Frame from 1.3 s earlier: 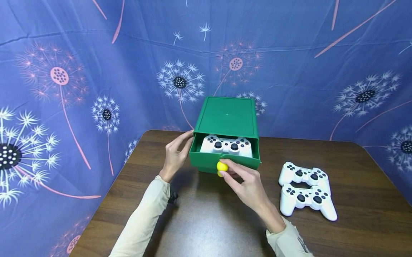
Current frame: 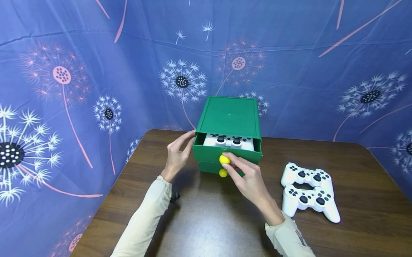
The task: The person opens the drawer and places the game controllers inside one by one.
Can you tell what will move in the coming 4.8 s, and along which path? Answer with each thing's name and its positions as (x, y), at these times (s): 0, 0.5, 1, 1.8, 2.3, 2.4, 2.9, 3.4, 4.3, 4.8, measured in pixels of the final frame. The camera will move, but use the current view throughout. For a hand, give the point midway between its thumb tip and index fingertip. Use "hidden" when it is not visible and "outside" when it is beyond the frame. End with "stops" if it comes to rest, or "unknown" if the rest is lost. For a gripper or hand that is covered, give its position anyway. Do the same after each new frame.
green drawer with yellow knob: (227, 156) (227, 153) (227, 151) (227, 149) (227, 147) stops
right hand: (227, 163) (228, 159) (228, 156) (228, 154) (228, 152) stops

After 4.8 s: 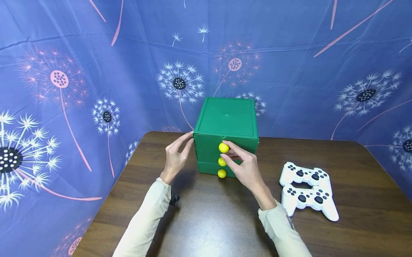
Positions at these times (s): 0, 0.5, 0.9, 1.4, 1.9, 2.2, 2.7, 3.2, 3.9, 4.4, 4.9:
green drawer with yellow knob: (223, 160) (223, 160) (223, 160) (224, 160) (224, 160) (224, 161) (224, 163) (224, 165) (224, 167) (224, 169) (223, 172)
right hand: (226, 150) (234, 158) (228, 165) (224, 165) (224, 164) (224, 166) (224, 169) (224, 170) (224, 173) (224, 176) (223, 180)

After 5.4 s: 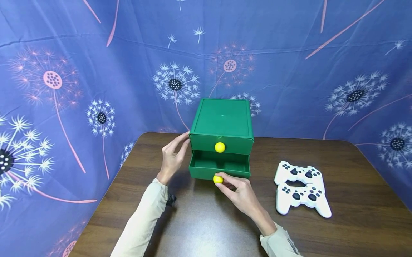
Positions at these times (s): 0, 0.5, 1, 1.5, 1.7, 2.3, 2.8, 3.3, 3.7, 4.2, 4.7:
green drawer with yellow knob: (220, 176) (219, 179) (219, 182) (218, 184) (218, 186) (218, 188) stops
right hand: (220, 183) (219, 187) (219, 190) (218, 194) (218, 195) (218, 197) (218, 199) (219, 200) (222, 202) (233, 207) (250, 208)

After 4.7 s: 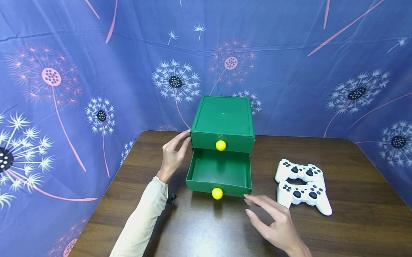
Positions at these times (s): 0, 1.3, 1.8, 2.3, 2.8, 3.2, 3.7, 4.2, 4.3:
right hand: (251, 206) (305, 188) (320, 185) (329, 181) stops

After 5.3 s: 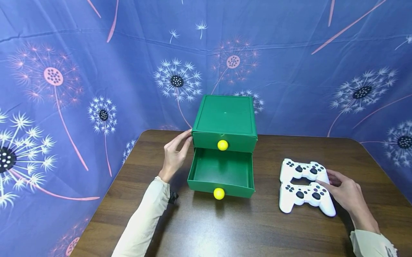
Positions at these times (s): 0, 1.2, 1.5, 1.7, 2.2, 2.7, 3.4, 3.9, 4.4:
white game controller: (305, 170) (306, 171) (308, 170) (310, 169) (311, 167) (304, 169) (294, 170) (284, 169) (270, 168)
right hand: (331, 177) (332, 179) (335, 180) (338, 179) (336, 178) (331, 180) (320, 181) (309, 180) (295, 177)

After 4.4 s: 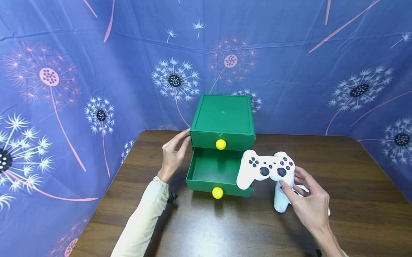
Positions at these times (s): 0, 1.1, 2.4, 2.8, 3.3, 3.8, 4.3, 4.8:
white game controller: (268, 167) (242, 164) (229, 160) (227, 164) (225, 165) (224, 165) (222, 166) (221, 171)
right hand: (293, 176) (268, 172) (254, 169) (252, 171) (249, 172) (247, 171) stops

